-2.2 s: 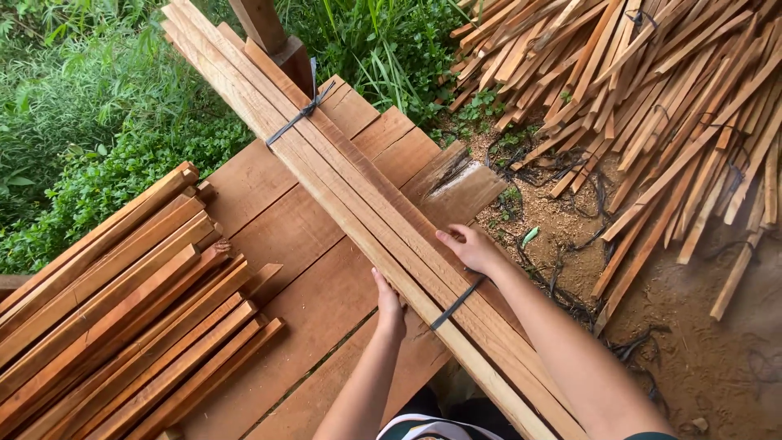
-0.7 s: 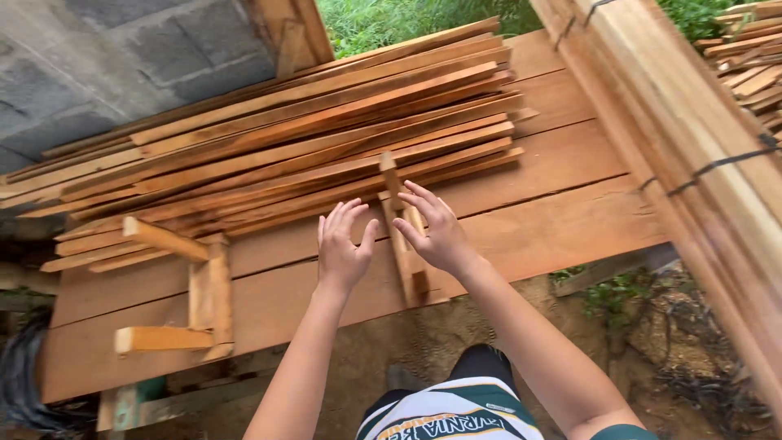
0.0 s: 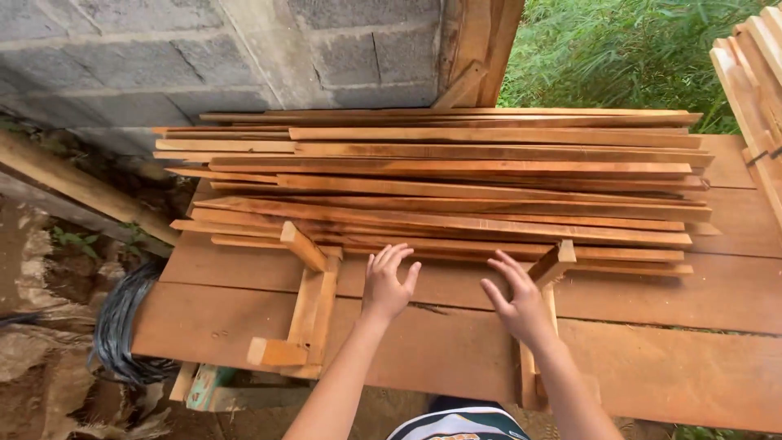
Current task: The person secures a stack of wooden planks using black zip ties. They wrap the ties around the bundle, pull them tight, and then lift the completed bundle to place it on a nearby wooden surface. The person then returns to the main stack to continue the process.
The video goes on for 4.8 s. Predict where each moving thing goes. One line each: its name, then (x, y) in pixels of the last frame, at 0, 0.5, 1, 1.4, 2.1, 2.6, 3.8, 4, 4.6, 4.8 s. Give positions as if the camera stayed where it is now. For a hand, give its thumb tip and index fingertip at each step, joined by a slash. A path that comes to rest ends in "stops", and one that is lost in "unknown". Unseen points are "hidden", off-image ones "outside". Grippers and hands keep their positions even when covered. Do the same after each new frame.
light square-ended wooden plank: (452, 205) (452, 205) (452, 205) (452, 205) (441, 205) (446, 207) (445, 211) (436, 263) (440, 292) (435, 291)
left hand: (419, 266)/(413, 252) (406, 253)/(405, 244) (389, 270)/(390, 263) (385, 261)/(385, 254) (390, 203)/(382, 195) (394, 192)/(388, 176) (401, 204)/(386, 210) (397, 259)/(377, 273) (397, 296)/(395, 279) (392, 296)/(392, 278)
right hand: (482, 284)/(486, 262) (468, 274)/(474, 260) (419, 268)/(429, 258) (439, 267)/(443, 257) (463, 210)/(483, 191) (465, 195)/(487, 180) (450, 203)/(471, 204) (441, 258)/(462, 262) (437, 299)/(442, 281) (443, 297)/(453, 281)

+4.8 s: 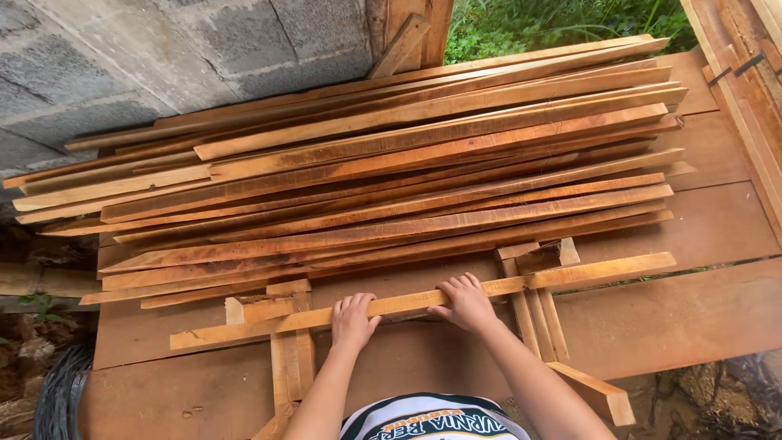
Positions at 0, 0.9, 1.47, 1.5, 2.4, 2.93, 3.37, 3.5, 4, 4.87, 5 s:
light square-ended wooden plank: (423, 301) (447, 383) (450, 385) (450, 386) (448, 381) (441, 376) (439, 376) (435, 374) stops
left hand: (378, 320)/(373, 301) (395, 394)/(387, 373) (394, 401)/(386, 379) (394, 401)/(386, 379) (395, 399)/(390, 376) (388, 389)/(386, 378) (389, 392)/(381, 370) (386, 392)/(379, 373) (399, 387)/(381, 372) (397, 387)/(385, 371) (393, 388)/(385, 373)
right hand: (434, 311)/(439, 290) (451, 388)/(457, 368) (449, 393)/(456, 373) (449, 393)/(456, 373) (448, 390)/(458, 370) (466, 384)/(476, 366) (454, 385)/(461, 361) (454, 384)/(460, 363) (448, 385)/(472, 363) (448, 378)/(463, 357) (448, 379)/(464, 360)

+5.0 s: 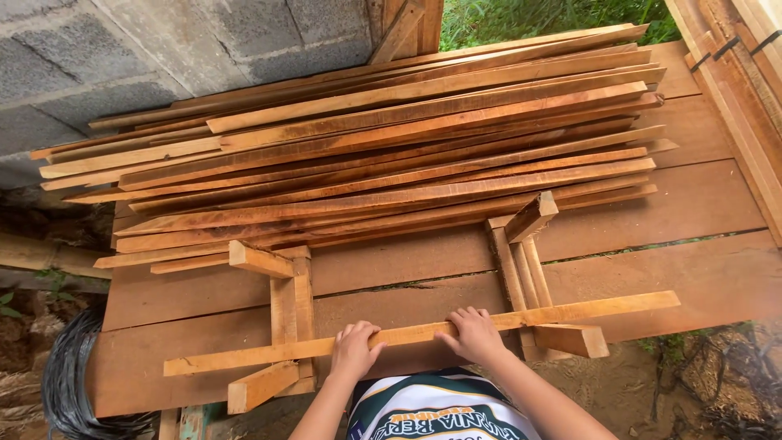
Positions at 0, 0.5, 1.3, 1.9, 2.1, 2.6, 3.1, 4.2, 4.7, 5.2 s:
wooden plank with pointed tip: (389, 198) (389, 198) (385, 186) (391, 178) (395, 232) (420, 292) (425, 317) (426, 313) (421, 319) (426, 322)
left hand: (383, 343)/(376, 331) (385, 345)/(375, 337) (352, 208)/(339, 187) (344, 209)/(343, 190) (348, 259)/(350, 239) (369, 312)/(371, 294) (384, 347)/(372, 319) (390, 349)/(373, 315) (388, 350)/(372, 320) (389, 355)/(373, 324)
right hand: (435, 334)/(452, 319) (433, 344)/(452, 326) (416, 205)/(423, 179) (446, 192)/(452, 174) (450, 243)/(469, 228) (442, 302)/(446, 287) (445, 317)/(451, 309) (438, 323)/(445, 303) (432, 324)/(447, 314) (432, 330)/(450, 319)

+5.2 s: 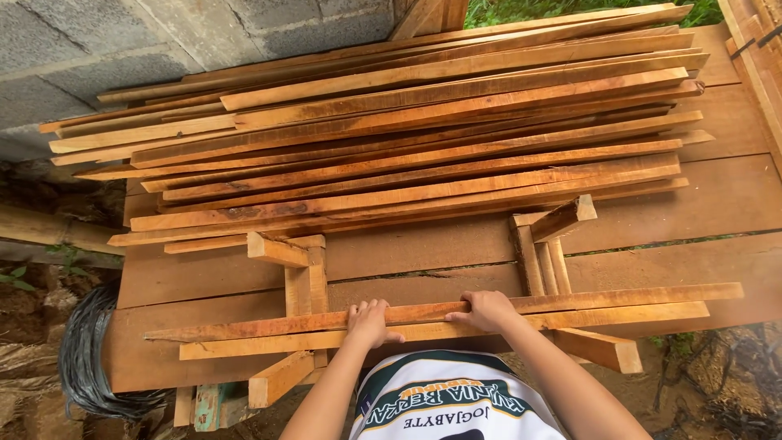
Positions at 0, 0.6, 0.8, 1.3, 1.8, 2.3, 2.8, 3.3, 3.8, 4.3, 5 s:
light square-ended wooden plank: (442, 331) (442, 331) (442, 331) (442, 331) (447, 328) (446, 327) (440, 296) (434, 296) (439, 313) (443, 324) (443, 329)
wooden plank with pointed tip: (442, 310) (444, 312) (443, 311) (447, 310) (447, 310) (446, 311) (437, 281) stops
left hand: (402, 340)/(386, 309) (403, 338)/(379, 299) (401, 337)/(380, 308) (406, 337)/(382, 306) (394, 343)/(380, 308) (395, 342)/(379, 310) (391, 313)/(374, 278) (385, 321)/(380, 295) (389, 327)/(381, 307) (395, 340)/(387, 318) (399, 339)/(386, 325)
right hand: (447, 318)/(465, 307) (450, 315)/(461, 300) (448, 322)/(456, 300) (448, 314)/(457, 299) (447, 338)/(452, 300) (446, 340)/(450, 301) (443, 309)/(445, 270) (445, 317)/(448, 286) (447, 321)/(450, 301) (456, 330)/(456, 318) (427, 283)/(432, 271)

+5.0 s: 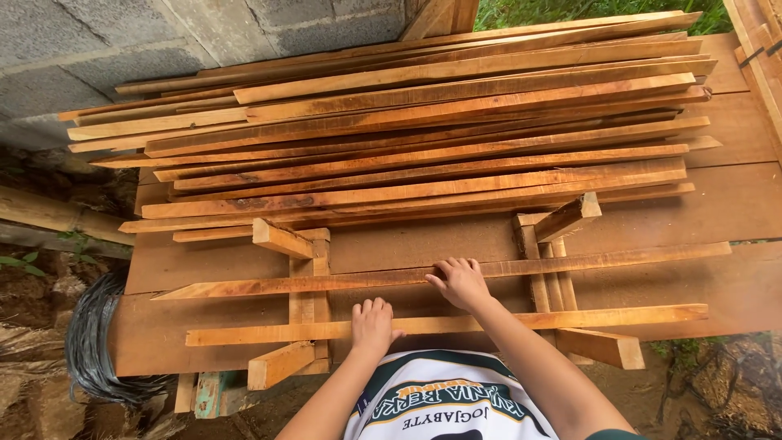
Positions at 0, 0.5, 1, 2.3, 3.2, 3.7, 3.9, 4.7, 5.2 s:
wooden plank with pointed tip: (442, 273) (446, 307) (448, 304) (447, 305) (440, 251) (448, 255) stops
long reddish-brown wooden plank: (441, 154) (441, 154) (441, 154) (441, 154) (441, 154) (434, 156) (431, 158) (439, 218) (461, 294)
left hand: (400, 333)/(388, 318) (403, 332)/(390, 303) (403, 331)/(387, 301) (405, 333)/(385, 291) (391, 224)/(379, 202) (377, 177)/(358, 155) (376, 184)/(361, 164) (373, 232)/(374, 208) (385, 304)/(382, 287)
right hand: (430, 277)/(436, 266) (436, 311)/(450, 306) (434, 306)/(448, 299) (429, 312)/(445, 299) (419, 258)/(431, 235) (435, 160)/(448, 142) (438, 166)/(451, 152) (492, 226)/(488, 196) (468, 305)/(467, 283)

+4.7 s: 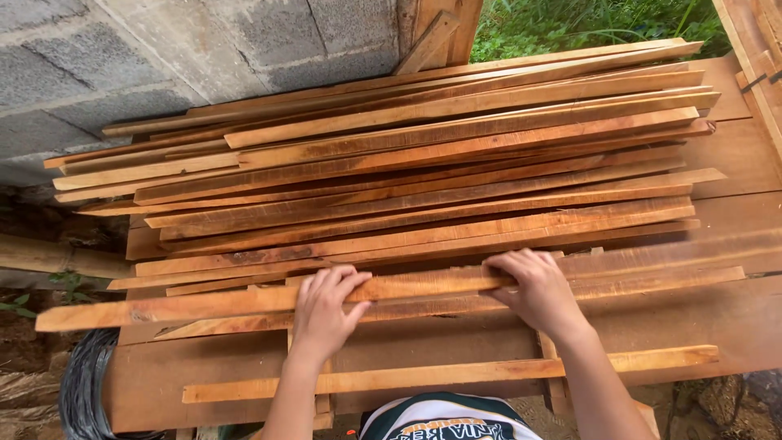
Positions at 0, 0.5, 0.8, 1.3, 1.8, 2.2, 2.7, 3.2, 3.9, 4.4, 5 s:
wooden plank with pointed tip: (450, 304) (450, 304) (450, 304) (450, 304) (450, 304) (450, 304) (450, 304) (450, 304) (447, 306) (457, 340) (458, 340)
long reddish-brown wooden plank: (437, 282) (462, 348) (464, 357) (467, 354) (465, 355) stops
left hand: (368, 305)/(368, 279) (384, 366)/(381, 346) (395, 392)/(382, 357) (400, 389)/(384, 354) (401, 393)/(388, 356) (398, 388)/(392, 347) (397, 391)/(392, 347) (399, 390)/(398, 351) (399, 390)/(397, 352) (402, 394)/(393, 335) (406, 389)/(392, 332)
right hand: (493, 295)/(487, 264) (470, 364)/(468, 340) (462, 367)/(467, 351) (453, 371)/(472, 356) (450, 368)/(462, 348) (450, 362)/(462, 348) (450, 365)/(461, 350) (445, 364)/(451, 346) (427, 322)/(434, 300) (429, 347)/(443, 338) (422, 368)/(440, 334)

